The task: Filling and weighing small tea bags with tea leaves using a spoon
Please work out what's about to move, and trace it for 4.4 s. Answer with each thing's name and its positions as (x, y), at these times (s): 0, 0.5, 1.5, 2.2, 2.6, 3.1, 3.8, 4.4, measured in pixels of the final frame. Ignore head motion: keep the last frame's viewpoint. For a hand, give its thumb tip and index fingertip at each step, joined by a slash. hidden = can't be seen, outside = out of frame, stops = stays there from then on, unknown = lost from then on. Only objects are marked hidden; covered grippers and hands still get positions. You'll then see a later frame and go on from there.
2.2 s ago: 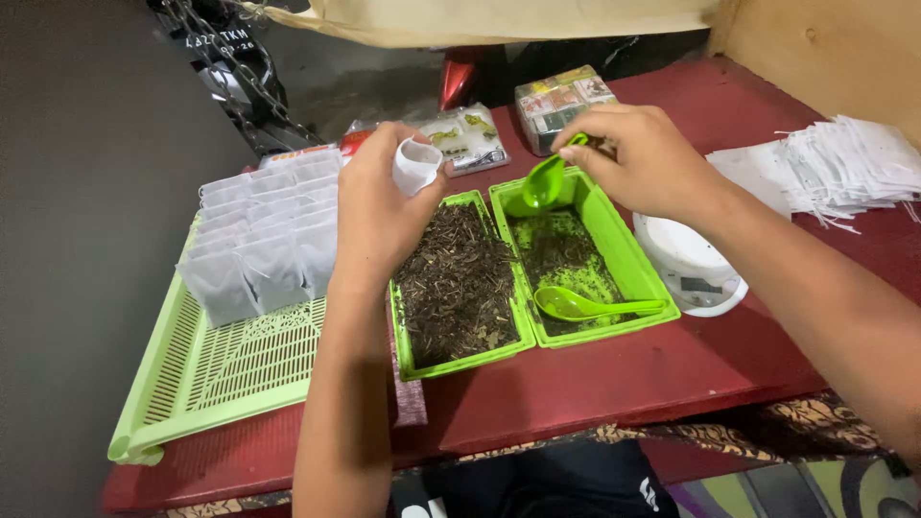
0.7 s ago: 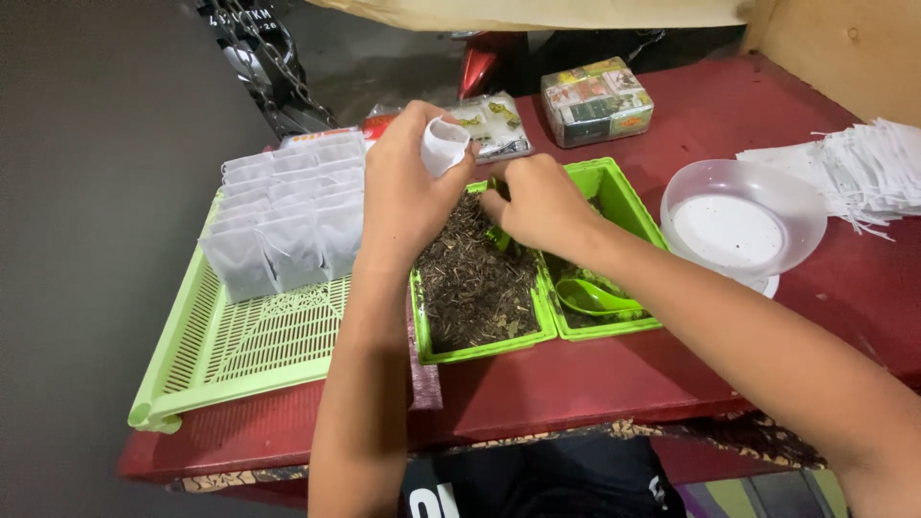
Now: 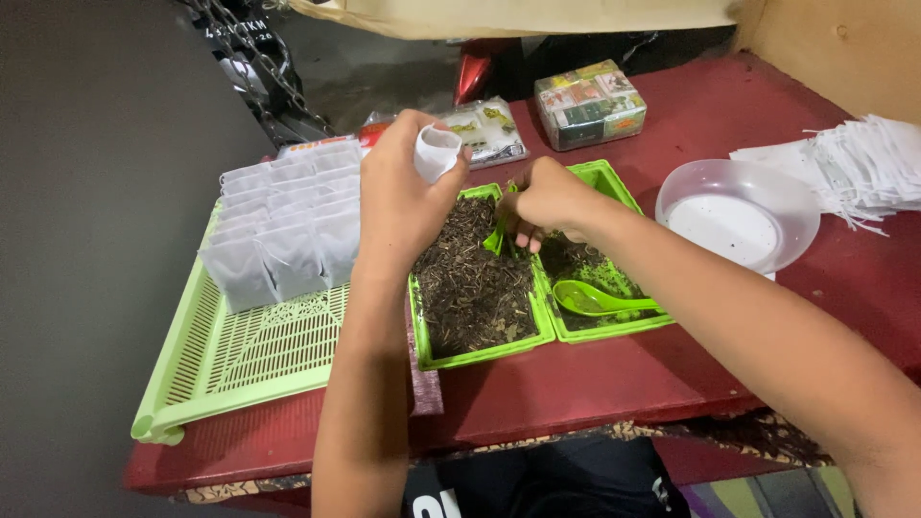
green plastic spoon: (498, 235) (510, 219) (588, 174) (502, 234) (490, 231) (484, 237) (514, 241) (540, 228)
right hand: (500, 204)/(500, 219) (517, 193)/(518, 201) (604, 170)/(591, 157) (526, 232)/(504, 221) (529, 239)/(497, 229) (522, 240)/(503, 206) (539, 226)/(521, 236) (572, 224)/(551, 222)

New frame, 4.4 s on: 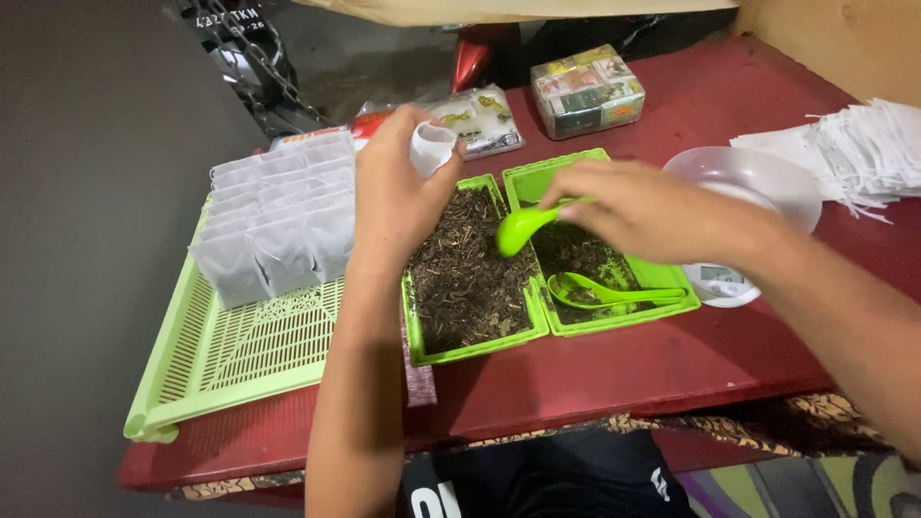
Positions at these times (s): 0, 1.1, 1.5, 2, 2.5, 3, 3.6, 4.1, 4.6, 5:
green plastic spoon: (534, 220) (548, 217) (574, 220) (575, 245) (600, 261) (560, 221) (555, 206) (520, 195) (502, 187) (520, 233)
right hand: (567, 216)/(545, 214) (574, 217)/(558, 214) (607, 215)/(589, 218) (614, 246)/(593, 242) (647, 263)/(623, 257) (597, 222)/(582, 214) (591, 207)/(572, 201) (559, 200)/(527, 186) (549, 202)/(526, 189) (568, 247)/(523, 222)

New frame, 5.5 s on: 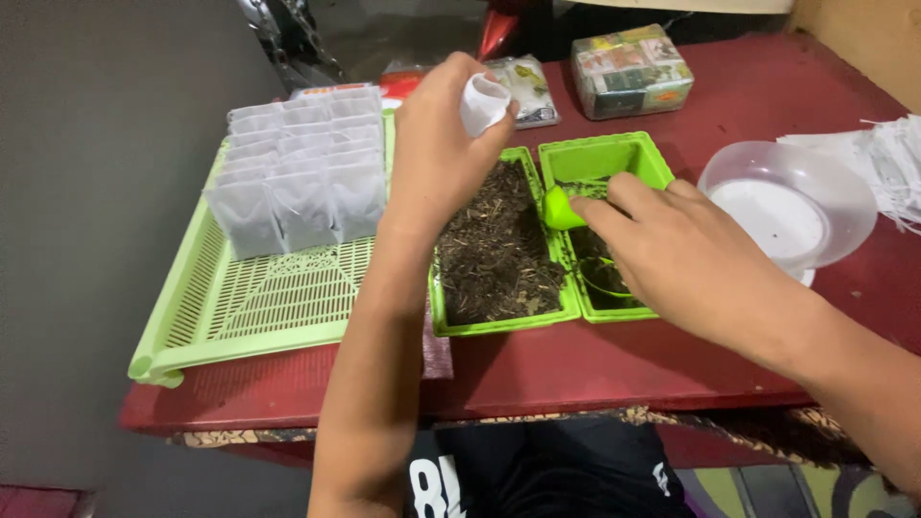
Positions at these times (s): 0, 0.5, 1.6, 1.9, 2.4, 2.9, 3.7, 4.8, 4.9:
white tea bag: (484, 105) (487, 104) (487, 105) (488, 105) (489, 106) (490, 110) (496, 115) (526, 139) (527, 142)
green plastic spoon: (567, 210) (543, 246) (593, 212) (621, 256) (549, 200) (512, 234) stops
green plastic spoon: (612, 285) (612, 285) (612, 285) (612, 285) (612, 285) (626, 283) (643, 280) (644, 214) (650, 184)
left hand: (511, 108)/(489, 95) (513, 107)/(490, 94) (512, 108)/(492, 94) (512, 111)/(490, 95) (516, 109)/(494, 100) (519, 113)/(500, 98) (518, 120)/(504, 103) (552, 153)/(543, 104) (553, 155)/(544, 106)
right hand: (626, 244)/(576, 198) (607, 281)/(550, 238) (628, 231)/(601, 198) (672, 271)/(632, 239) (608, 235)/(555, 188) (543, 248)/(529, 214) (689, 272)/(712, 281) (651, 184)/(633, 188) (662, 153)/(644, 153)

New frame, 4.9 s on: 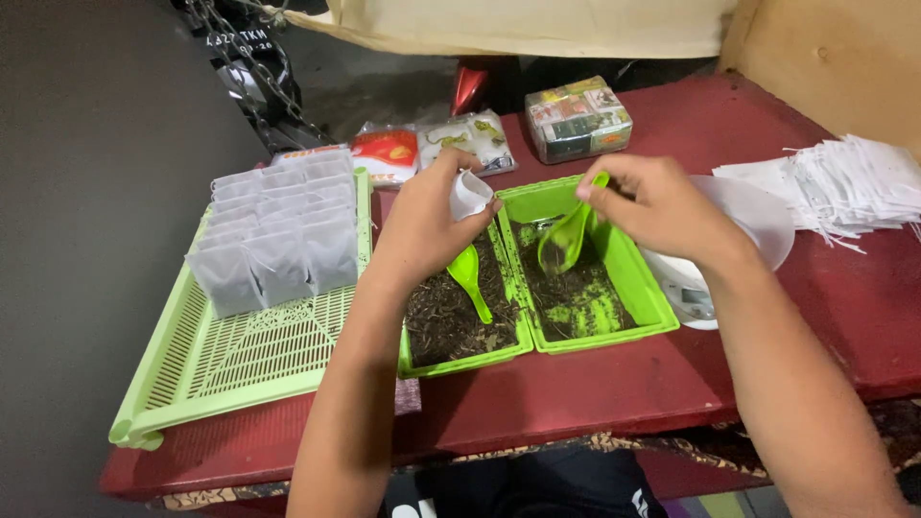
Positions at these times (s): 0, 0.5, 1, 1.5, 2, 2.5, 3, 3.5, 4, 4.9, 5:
white tea bag: (469, 196) (469, 193) (469, 192) (467, 191) (464, 190) (464, 191) (464, 193) (464, 192) (469, 196) (479, 214) (480, 215)
green plastic spoon: (573, 227) (580, 209) (568, 232) (587, 212) (587, 251) (571, 249) (589, 220) (598, 267) (582, 259) (584, 173) (582, 161)
left hand: (493, 205)/(482, 164) (492, 209)/(470, 154) (494, 204)/(472, 148) (495, 207)/(472, 151) (490, 202)/(471, 157) (492, 208)/(473, 154) (493, 206)/(474, 154) (492, 206)/(471, 155) (494, 208)/(476, 155) (508, 235)/(486, 175) (509, 238)/(489, 175)
right hand: (591, 197)/(575, 198) (594, 190)/(586, 190) (593, 232)/(569, 224) (611, 204)/(593, 194) (604, 221)/(592, 224) (588, 229)/(573, 224) (602, 209)/(592, 206) (585, 232)/(581, 240) (578, 208)/(579, 222) (613, 107)/(604, 132) (611, 91)/(606, 118)

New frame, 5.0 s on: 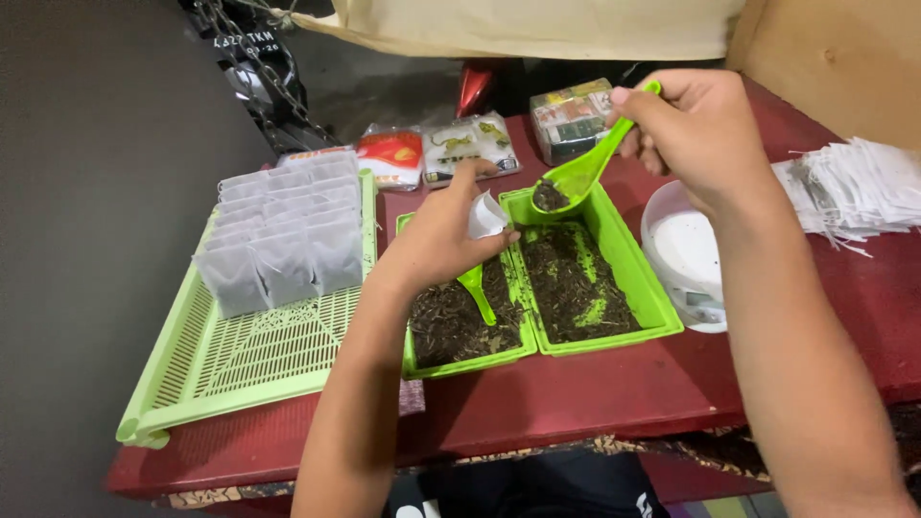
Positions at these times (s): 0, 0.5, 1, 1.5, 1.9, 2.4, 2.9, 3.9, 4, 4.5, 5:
white tea bag: (485, 217) (487, 225) (484, 228) (475, 213) (473, 211) (471, 214) (473, 212) (480, 223) (479, 224) (470, 213) (469, 208)
green plastic spoon: (587, 164) (562, 182) (543, 172) (525, 162) (565, 136) (595, 256) (562, 259) (535, 176) (534, 177) (522, 163) (576, 165)
left hand: (514, 240)/(494, 177) (512, 251)/(497, 184) (509, 249)/(498, 182) (511, 224)/(485, 157) (503, 228)/(480, 161) (499, 227)/(478, 160) (498, 226)/(480, 163) (509, 243)/(490, 182) (509, 244)/(488, 182) (503, 230)/(471, 172) (497, 223)/(470, 164)
right hand: (616, 94)/(611, 121) (584, 124)/(579, 151) (576, 126)/(567, 138) (564, 139)/(556, 136) (597, 116)/(590, 112) (583, 227)/(582, 223) (554, 217)/(555, 233) (568, 140)/(563, 153) (565, 138)/(558, 148) (557, 150)/(546, 142) (598, 128)/(595, 133)

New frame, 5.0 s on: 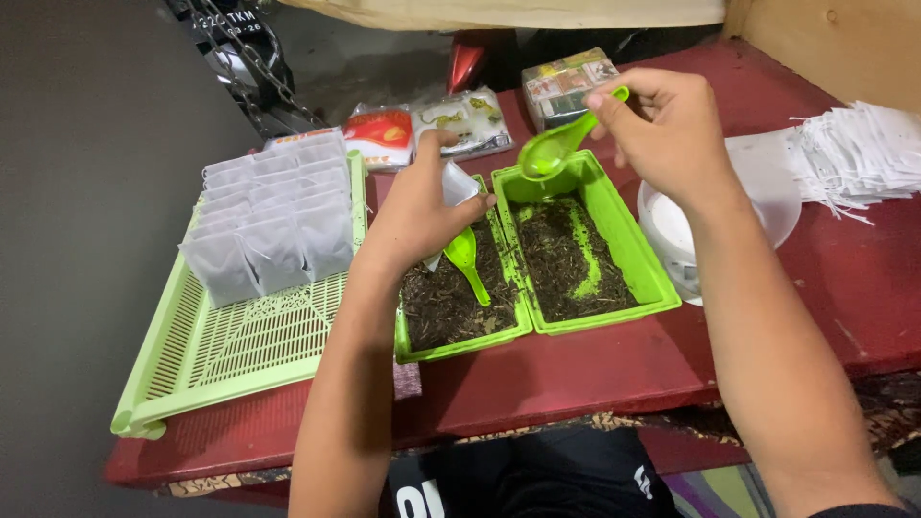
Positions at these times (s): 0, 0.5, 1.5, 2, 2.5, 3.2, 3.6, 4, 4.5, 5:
green plastic spoon: (568, 138) (567, 196) (577, 197) (548, 162) (522, 151) (509, 133) (521, 114) (584, 193) (554, 187) (582, 261)
left hand: (487, 201)/(458, 141) (489, 203)/(459, 142) (497, 210)/(466, 151) (498, 214)/(469, 160) (500, 217)/(472, 163) (493, 194)/(459, 133) stops
right hand: (591, 97)/(588, 103) (603, 175)/(584, 175) (606, 154)/(594, 174) (583, 127)/(569, 134) (552, 121)/(544, 126) (550, 120)/(539, 114) (566, 104)/(556, 94) (585, 166)/(592, 180) (574, 181)/(563, 175) (618, 234)/(589, 241)

